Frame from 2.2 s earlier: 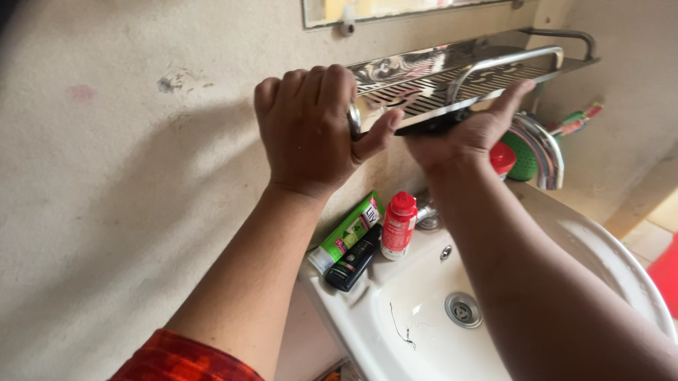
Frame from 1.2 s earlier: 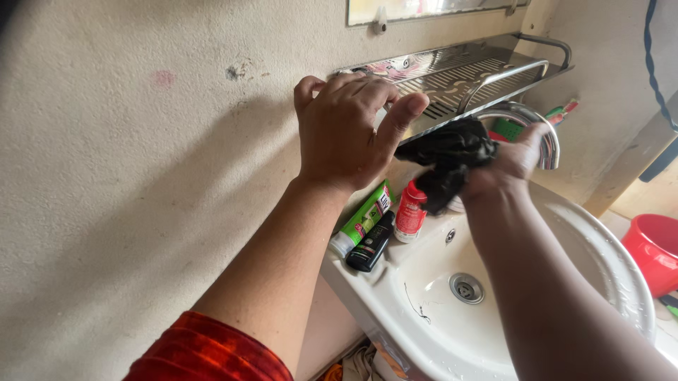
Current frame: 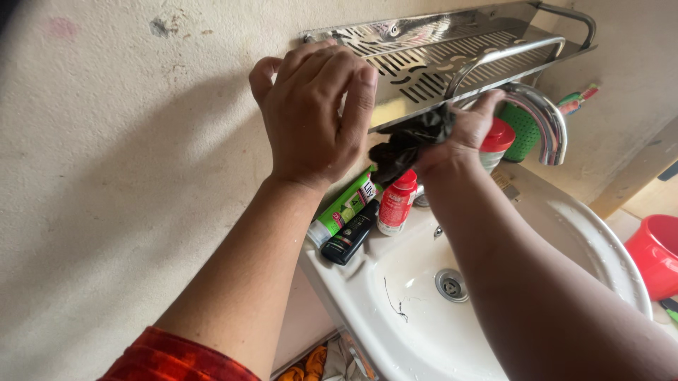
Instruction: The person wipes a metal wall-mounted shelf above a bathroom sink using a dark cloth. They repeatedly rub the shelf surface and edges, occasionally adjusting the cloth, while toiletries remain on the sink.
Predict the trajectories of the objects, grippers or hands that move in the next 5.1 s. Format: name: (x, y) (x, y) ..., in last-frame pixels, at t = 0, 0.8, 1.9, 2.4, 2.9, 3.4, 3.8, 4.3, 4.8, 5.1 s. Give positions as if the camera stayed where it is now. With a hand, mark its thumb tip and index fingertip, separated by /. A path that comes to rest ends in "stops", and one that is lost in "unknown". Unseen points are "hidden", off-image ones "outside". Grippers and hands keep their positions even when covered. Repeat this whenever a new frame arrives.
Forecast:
dark cloth: (411, 142) (409, 144) (427, 156) (426, 151) (423, 131) (421, 142) (390, 137) (391, 138) (388, 138) (403, 155)
left hand: (367, 66)/(366, 75) (349, 76)/(356, 84) (353, 78)/(355, 84) (351, 76)/(355, 81) (352, 73)/(354, 75) (356, 75)/(360, 79) (358, 77)/(362, 83) (353, 77)/(356, 84) stops
right hand: (509, 87)/(413, 82) (514, 98)/(421, 87) (525, 121)/(431, 105) (534, 106)/(451, 93) (553, 103)/(460, 90) (560, 111)/(445, 87) (521, 81)/(432, 49) (513, 86)/(422, 67) (509, 82)/(418, 58) (527, 115)/(425, 89)

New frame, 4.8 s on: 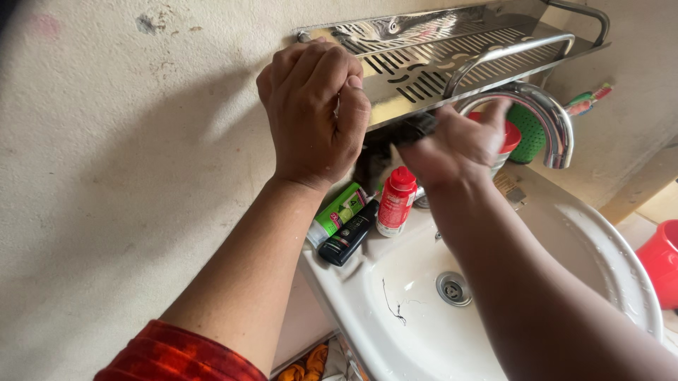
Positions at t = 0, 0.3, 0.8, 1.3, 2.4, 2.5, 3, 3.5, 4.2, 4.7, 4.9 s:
dark cloth: (390, 143) (404, 162) (397, 164) (380, 178) (403, 176) (413, 157) (353, 170) (602, 60) (555, 85) (486, 118) (474, 109)
left hand: (348, 81)/(354, 88) (349, 85)/(353, 90) (352, 81)/(359, 87) (344, 79)/(369, 79) (340, 84)/(368, 85) (342, 87)/(368, 84) (338, 81)/(368, 75) (341, 79)/(361, 88) (356, 74)/(364, 93) (360, 71)/(361, 82) (359, 73)/(362, 83)
right hand: (516, 89)/(423, 62) (534, 124)/(429, 94) (524, 129)/(428, 110) (521, 130)/(395, 116) (560, 143)/(419, 118) (567, 138)/(436, 101) (505, 97)/(337, 103) outside/(612, 6) (560, 23)/(563, 30) (490, 48)/(490, 50) (486, 55)/(481, 58)

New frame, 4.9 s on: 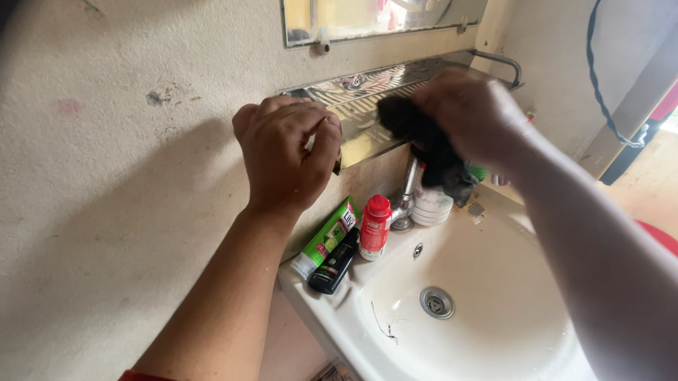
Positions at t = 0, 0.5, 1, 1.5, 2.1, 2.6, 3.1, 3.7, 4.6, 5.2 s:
dark cloth: (426, 140) (405, 114) (447, 101) (412, 113) (410, 109) (495, 93) (453, 110) (478, 55) (475, 81) (409, 105)
right hand: (427, 99)/(424, 101) (434, 101)/(431, 92) (459, 91)/(458, 88) (433, 119)/(427, 105) (410, 131)/(402, 127) (508, 78)/(501, 61) (457, 89)/(450, 66) (501, 14)/(478, 24) (483, 77)/(479, 75) (399, 134)/(399, 122)

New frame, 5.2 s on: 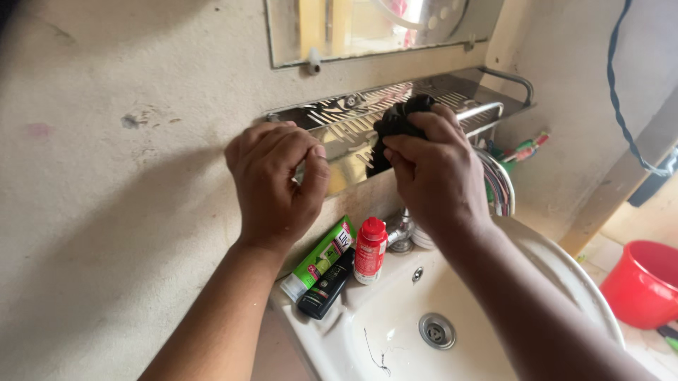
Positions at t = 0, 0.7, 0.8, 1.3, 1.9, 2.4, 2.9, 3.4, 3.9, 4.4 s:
dark cloth: (403, 125) (445, 99) (417, 110) (472, 90) (407, 120) (467, 93) (412, 111) (481, 93) (453, 99) (531, 111)
left hand: (319, 148)/(320, 154) (317, 149)/(318, 155) (315, 148)/(319, 151) (312, 147)/(316, 155) (317, 146)/(320, 152) (310, 147)/(312, 155) (313, 145)/(318, 152) (311, 146)/(315, 154) (327, 159)/(319, 161) (364, 165)/(303, 124)
right hand: (392, 155)/(392, 142) (455, 105)/(449, 102) (424, 119)/(419, 115) (479, 97)/(482, 90) (418, 138)/(413, 129) (470, 96)/(470, 94) (408, 129)/(410, 121) (482, 96)/(486, 94) (459, 110)/(457, 102) (558, 101)/(548, 103)

